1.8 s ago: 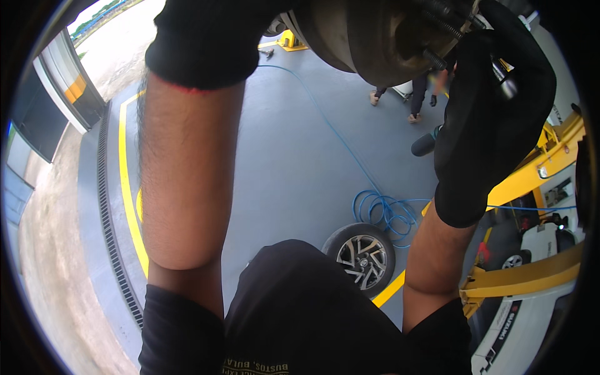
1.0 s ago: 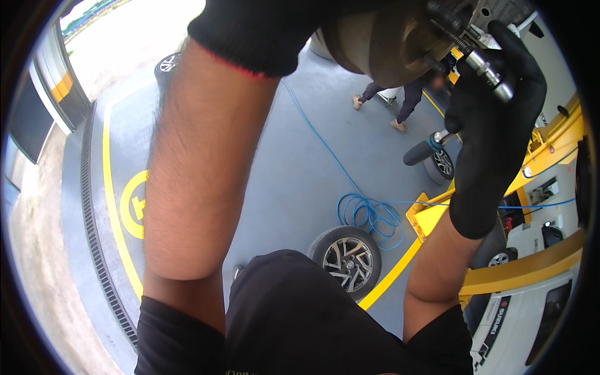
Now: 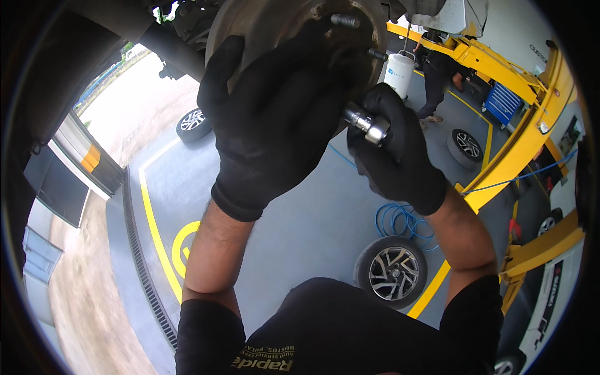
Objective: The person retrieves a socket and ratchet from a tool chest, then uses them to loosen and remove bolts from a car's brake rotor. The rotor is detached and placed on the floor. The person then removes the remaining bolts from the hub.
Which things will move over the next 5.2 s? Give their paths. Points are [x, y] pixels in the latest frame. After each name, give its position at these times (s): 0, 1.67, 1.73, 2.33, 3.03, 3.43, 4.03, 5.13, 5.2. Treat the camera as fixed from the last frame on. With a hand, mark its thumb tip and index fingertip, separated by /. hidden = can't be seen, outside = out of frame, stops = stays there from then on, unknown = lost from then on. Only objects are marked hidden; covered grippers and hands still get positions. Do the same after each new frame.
ratchet wrench with socket: [377, 129] [374, 148] [367, 148] [373, 132] [392, 134] [371, 127] [366, 143] stops
left hand: [327, 104]/[340, 81] [319, 94]/[325, 68] [320, 94]/[325, 65] [312, 83]/[307, 36] [320, 82]/[315, 35] [317, 89]/[333, 68] stops
right hand: [360, 135]/[354, 108] [366, 134]/[352, 102] [354, 145]/[346, 111] [366, 120]/[357, 86] [374, 138]/[365, 105] [340, 139]/[346, 100] [351, 125]/[356, 95] [355, 125]/[347, 95] [353, 128]/[344, 98]

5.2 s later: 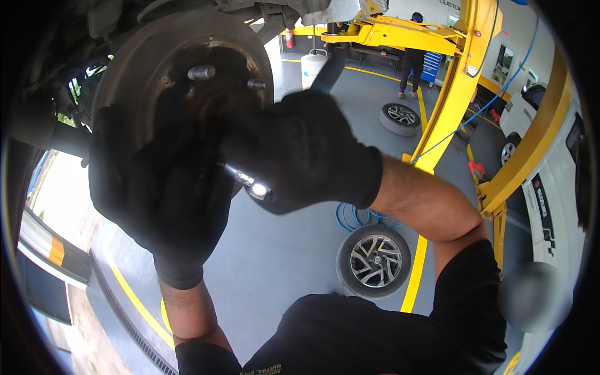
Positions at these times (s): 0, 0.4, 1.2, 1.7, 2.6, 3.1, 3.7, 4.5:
ratchet wrench with socket: [265, 186] [260, 164] [255, 178] [264, 174] [285, 164] [290, 168] [308, 131] [294, 163]
long steel bolt: hidden hidden hidden hidden [227, 156] [235, 154] [235, 148] [241, 143]
left hand: [201, 156]/[203, 137] [207, 156]/[200, 137] [198, 157]/[203, 145] [202, 158]/[205, 149] [176, 171]/[106, 126] [159, 166]/[100, 111] [157, 192]/[91, 112] [163, 170]/[99, 118]
right hand: [251, 175]/[230, 151] [241, 194]/[218, 162] [247, 188]/[229, 165] [252, 170]/[225, 144] [276, 164]/[282, 158] [274, 181]/[278, 170] [297, 106]/[302, 90] [281, 193]/[288, 195]

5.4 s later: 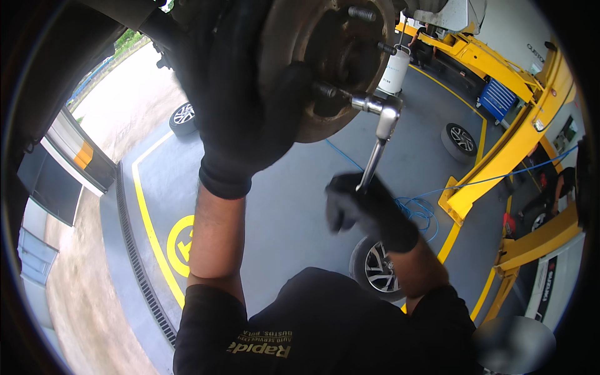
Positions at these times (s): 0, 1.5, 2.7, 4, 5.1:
ratchet wrench with socket: [378, 148] [379, 125] [362, 134] hidden [343, 185]
left hand: [297, 67]/outside [344, 87]/[369, 60] [344, 89]/[369, 66] [358, 98]/[380, 63] [300, 84]/[280, 8]
right hand: [328, 176]/[338, 189] [358, 121]/[359, 107] [351, 119]/[354, 102] [365, 121]/[366, 112] [346, 111]/[356, 94]

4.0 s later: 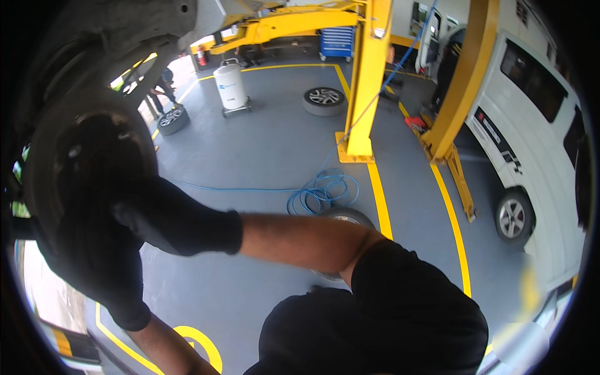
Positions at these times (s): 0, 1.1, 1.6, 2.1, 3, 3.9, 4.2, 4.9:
ratchet wrench with socket: hidden [146, 278] [128, 212] [138, 221] [140, 231] [127, 220] [131, 208] [126, 199]
long steel bolt: hidden hidden [103, 216] [108, 207] [106, 214] [98, 218] [104, 213] [112, 204]
left hand: [113, 206]/[96, 176] [70, 244]/[29, 227] [53, 224]/[26, 203] [49, 220]/[23, 207] [54, 225]/[22, 202] [48, 226]/[24, 198] [44, 223]/[24, 191] [58, 223]/[19, 204]
right hand: [122, 224]/[122, 213] [108, 228]/[105, 209] [108, 216]/[105, 203] [114, 210]/[113, 192] [146, 233]/[113, 223] [108, 224]/[94, 200] [116, 226]/[103, 208] [133, 206]/[108, 216]

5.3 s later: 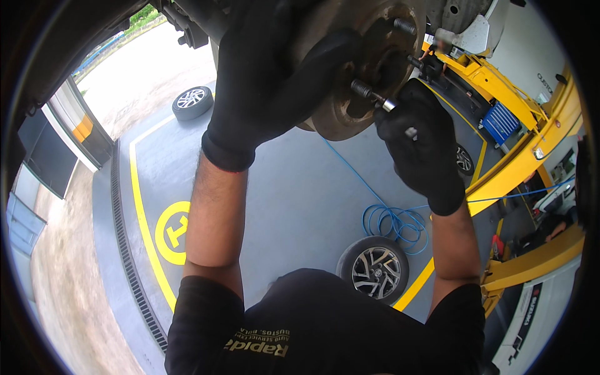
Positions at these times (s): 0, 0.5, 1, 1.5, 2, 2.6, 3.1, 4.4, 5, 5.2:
ratchet wrench with socket: [411, 133] [397, 149] [399, 110] [409, 127] [407, 139] [382, 231] hidden hidden hidden hidden
left hand: [339, 46]/outside [340, 44]/outside [337, 42]/outside [339, 49]/outside [342, 57]/outside [394, 101]/[426, 82] [389, 119]/[416, 93] [377, 112]/[398, 98] [383, 112]/[414, 97] [385, 113]/[409, 101]
right hand: [389, 122]/[392, 124] [382, 126]/[390, 111] [386, 121]/[391, 122] [387, 121]/[395, 121] [384, 142]/[392, 137] [378, 234]/[378, 234] [377, 292]/[376, 290] [369, 269]/[368, 267] [375, 279]/[374, 277] [371, 270]/[370, 268]

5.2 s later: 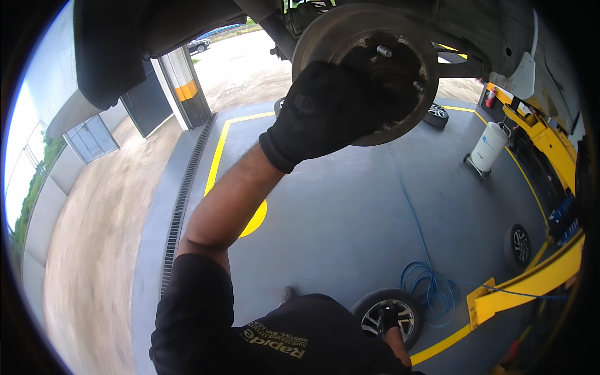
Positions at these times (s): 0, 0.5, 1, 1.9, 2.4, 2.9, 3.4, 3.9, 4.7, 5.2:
ratchet wrench with socket: hidden [391, 279] [415, 148] [423, 126] [423, 126] [422, 126] [423, 123] [423, 123] [417, 131] [428, 134]
rusty brake rotor (drum): [367, 73] [367, 73] [369, 75] [367, 78] [366, 78] [356, 85] [367, 80] [368, 74] [369, 79] [375, 83]
long steel bolt: hidden hidden [365, 105] [363, 111] [359, 110] [354, 131] [362, 111] [365, 109] [368, 110] [373, 120]
left hand: [368, 117]/[382, 106] [366, 119]/[372, 103] [324, 30]/[337, 6] [311, 53]/[299, 25] [300, 52]/[295, 21] [285, 77]/[263, 33] [310, 47]/[309, 16] [320, 20]/[321, 20] [326, 32]/[320, 14] [331, 47]/[326, 22]
right hand: [379, 310]/[379, 307] [384, 279]/[387, 277] [424, 132]/[432, 116] [435, 83]/[424, 69] [433, 79]/[420, 68] [417, 94]/[426, 73] [428, 84]/[424, 68] [431, 76]/[423, 60] [426, 83]/[428, 61] [443, 77]/[437, 60]

